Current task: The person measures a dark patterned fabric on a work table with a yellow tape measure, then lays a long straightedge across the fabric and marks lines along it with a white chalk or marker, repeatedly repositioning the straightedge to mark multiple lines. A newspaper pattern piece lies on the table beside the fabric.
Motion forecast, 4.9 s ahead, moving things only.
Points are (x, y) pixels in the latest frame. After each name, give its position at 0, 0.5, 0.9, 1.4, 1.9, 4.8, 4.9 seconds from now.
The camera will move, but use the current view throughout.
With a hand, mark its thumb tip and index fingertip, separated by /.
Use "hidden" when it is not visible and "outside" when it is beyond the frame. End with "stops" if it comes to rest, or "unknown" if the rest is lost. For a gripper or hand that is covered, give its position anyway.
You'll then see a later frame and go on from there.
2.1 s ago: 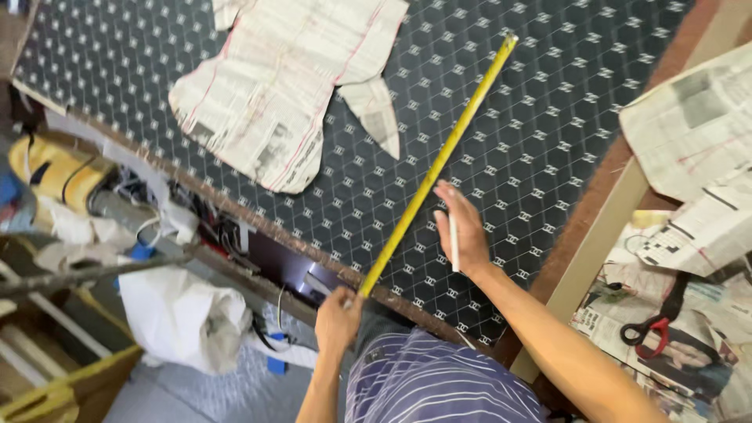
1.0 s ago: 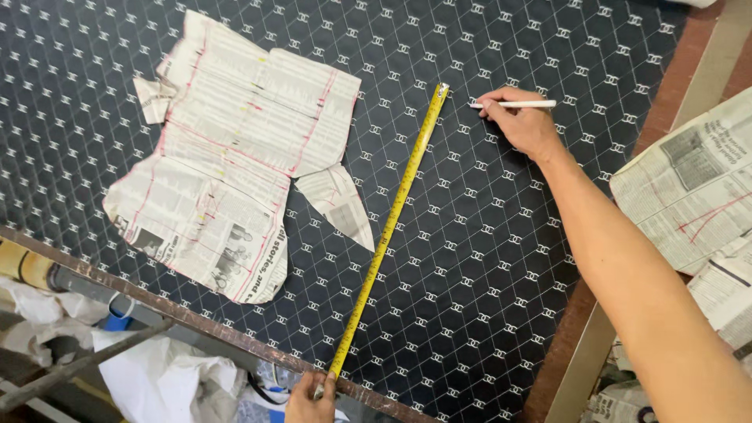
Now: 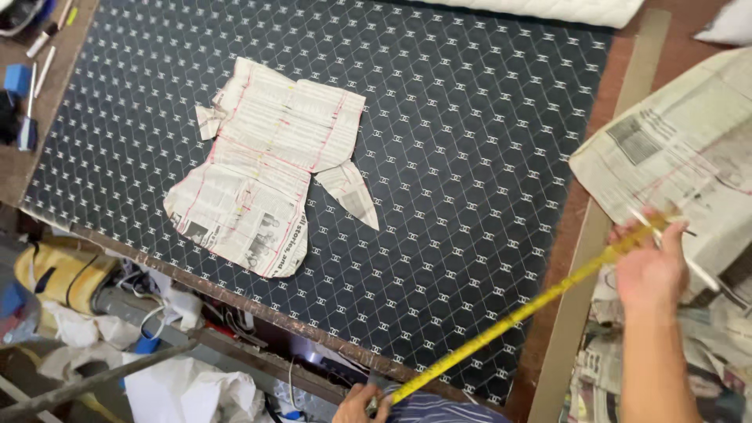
yellow tape measure with metal case: (505, 323) (419, 302) (356, 286) stops
white marking pencil: (646, 226) (533, 369) (560, 368) (560, 384) (489, 292) hidden hidden
long tan straightedge: (593, 229) (593, 229) (593, 229) (603, 216) (394, 115) (422, 132) (422, 127)
newspaper pattern piece with pointed flap: (264, 167) (264, 167) (264, 167) (242, 199) (224, 199) (222, 136) (222, 136)
left hand: (391, 397)/(378, 394) (410, 314)/(381, 260) (362, 253)/(344, 215) (292, 240)/(275, 216) (299, 152)/(271, 128) (331, 107)/(287, 84) (333, 104)/(288, 80)
right hand: (681, 229)/(649, 220) (524, 348)/(526, 339) (536, 345)/(575, 349) (542, 355)/(563, 344) (466, 280)/(488, 255) unknown

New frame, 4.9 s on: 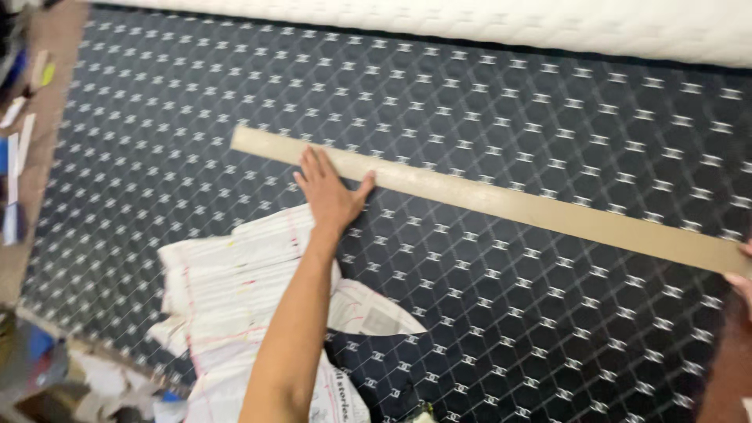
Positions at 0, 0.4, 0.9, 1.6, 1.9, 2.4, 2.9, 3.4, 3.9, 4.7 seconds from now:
white marking pencil: hidden outside outside (485, 161) (411, 151) (469, 181) (631, 243) (495, 186) (452, 170) (399, 143)
long tan straightedge: (493, 201) (458, 194) (458, 194) (472, 199) (446, 191) (451, 190) (450, 194) (473, 202) (425, 185) (401, 180)
left hand: (374, 174)/(315, 147) (386, 181)/(314, 152) (386, 182)/(314, 152) (396, 183)/(318, 154) (399, 181)/(318, 152) (401, 184)/(323, 155) (387, 185)/(317, 155) (394, 184)/(319, 155) (400, 181)/(318, 154) (403, 179)/(319, 152)
right hand: (695, 262)/(720, 240) (738, 286)/outside (738, 285)/outside (471, 164)/(470, 159) (404, 149)/(396, 149) (457, 197)/(450, 179) (606, 253)/(610, 234) (496, 187)/(488, 177) (448, 182)/(438, 169) (393, 144)/(386, 142)

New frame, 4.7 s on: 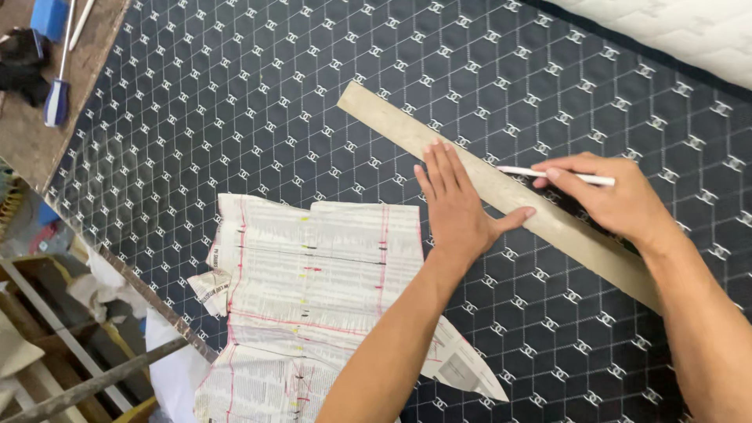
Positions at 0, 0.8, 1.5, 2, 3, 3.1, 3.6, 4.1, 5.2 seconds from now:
white marking pencil: (557, 175) (638, 220) (652, 241) (713, 287) outside outside outside outside outside
long tan straightedge: (546, 223) (564, 234) (591, 258) (567, 253) (612, 219) stops
left hand: (535, 215)/(443, 148) (533, 214)/(445, 149) (662, 339)/(668, 295) (659, 349)/(688, 316) outside outside outside outside outside
right hand: (550, 175)/(536, 167) (615, 219)/(612, 214) (647, 245)/(627, 231) (711, 299)/(691, 282) outside outside outside outside outside

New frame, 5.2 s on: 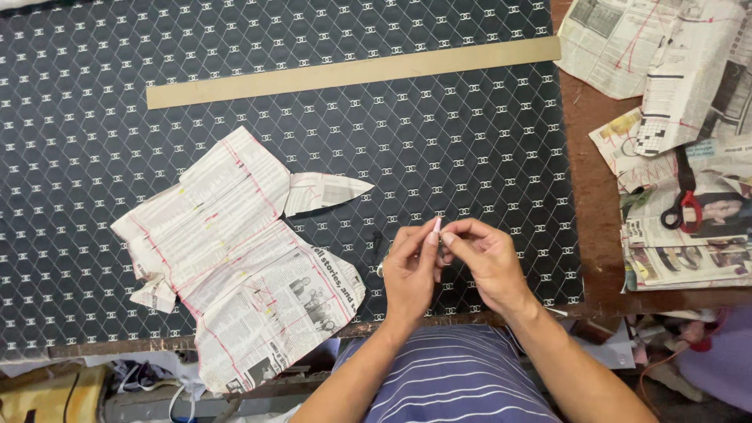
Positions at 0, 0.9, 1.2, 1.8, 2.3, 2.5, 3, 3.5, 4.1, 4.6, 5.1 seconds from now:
white marking pencil: (434, 235) (418, 249) (377, 223) (413, 212) (375, 204) (385, 210) (405, 229) (442, 259) (426, 274) (507, 262) hidden
left hand: (436, 239)/(440, 221) (416, 253)/(420, 237) (355, 229)/(360, 219) (387, 211)/(400, 213) (341, 197)/(352, 211) (360, 206)/(364, 204) (394, 242)/(392, 224) (438, 268)/(438, 252) (414, 267)/(418, 257) (493, 278)/(495, 264) (583, 208)/(579, 201)
right hand: (449, 239)/(442, 233) (432, 251)/(424, 245) (410, 241)/(411, 236) (427, 229)/(430, 241) (406, 231)/(405, 236) (411, 230)/(403, 226) (417, 244)/(413, 240) (446, 268)/(445, 264) (444, 277)/(444, 278) (523, 268)/(527, 256) (618, 227)/(623, 228)

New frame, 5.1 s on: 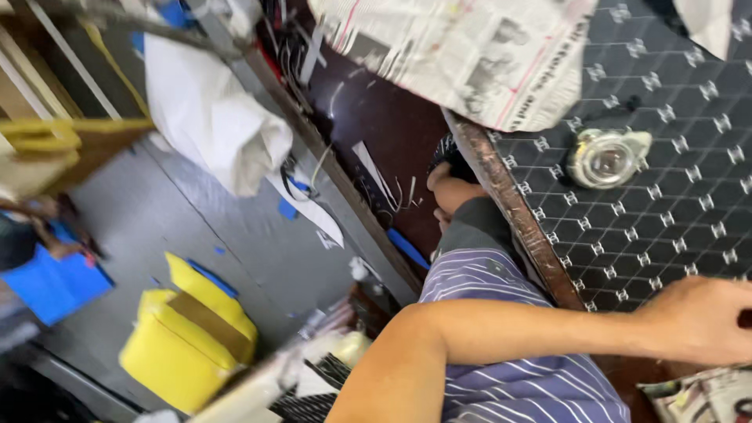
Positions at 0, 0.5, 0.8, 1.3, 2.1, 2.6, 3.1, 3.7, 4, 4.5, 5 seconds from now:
white marking pencil: hidden hidden hidden outside (716, 366) outside outside outside outside outside outside
left hand: outside outside outside outside outside (330, 124)/(274, 111) outside outside outside outside outside
right hand: (675, 357)/(673, 360) (730, 339)/(732, 342) (740, 345)/(743, 346) (728, 333)/outside (731, 373)/(710, 335) outside outside outside outside outside outside

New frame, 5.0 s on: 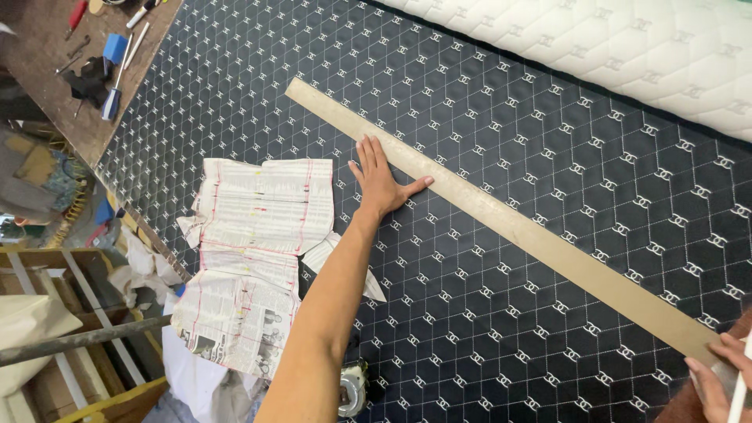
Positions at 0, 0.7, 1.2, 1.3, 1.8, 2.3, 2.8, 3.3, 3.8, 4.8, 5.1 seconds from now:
white marking pencil: (743, 376) (742, 379) (739, 382) (740, 382) (647, 276) (562, 221) (676, 273) (618, 240) (599, 237) (683, 293) (748, 347)
long tan straightedge: (476, 203) (451, 198) (450, 199) (451, 200) (453, 203) (458, 202) (463, 205) (452, 197) (446, 193) (434, 189) (435, 189)
left hand: (434, 181)/(369, 137) (425, 184)/(370, 140) (449, 199)/(392, 160) (458, 207)/(392, 156) (468, 212)/(397, 158) (475, 215)/(402, 162) (473, 212)/(407, 159) (546, 253)/(483, 213) (559, 266)/(484, 219) stops
right hand: (680, 344)/(709, 338) (697, 369)/(720, 354) (695, 372)/(718, 357) (691, 371)/(714, 355) (632, 268)/(619, 253) (544, 220)/(536, 212) (658, 270)/(644, 260) (608, 238)/(596, 232) (585, 235)/(577, 228) (677, 310)/(675, 319) (729, 349)/(713, 333)

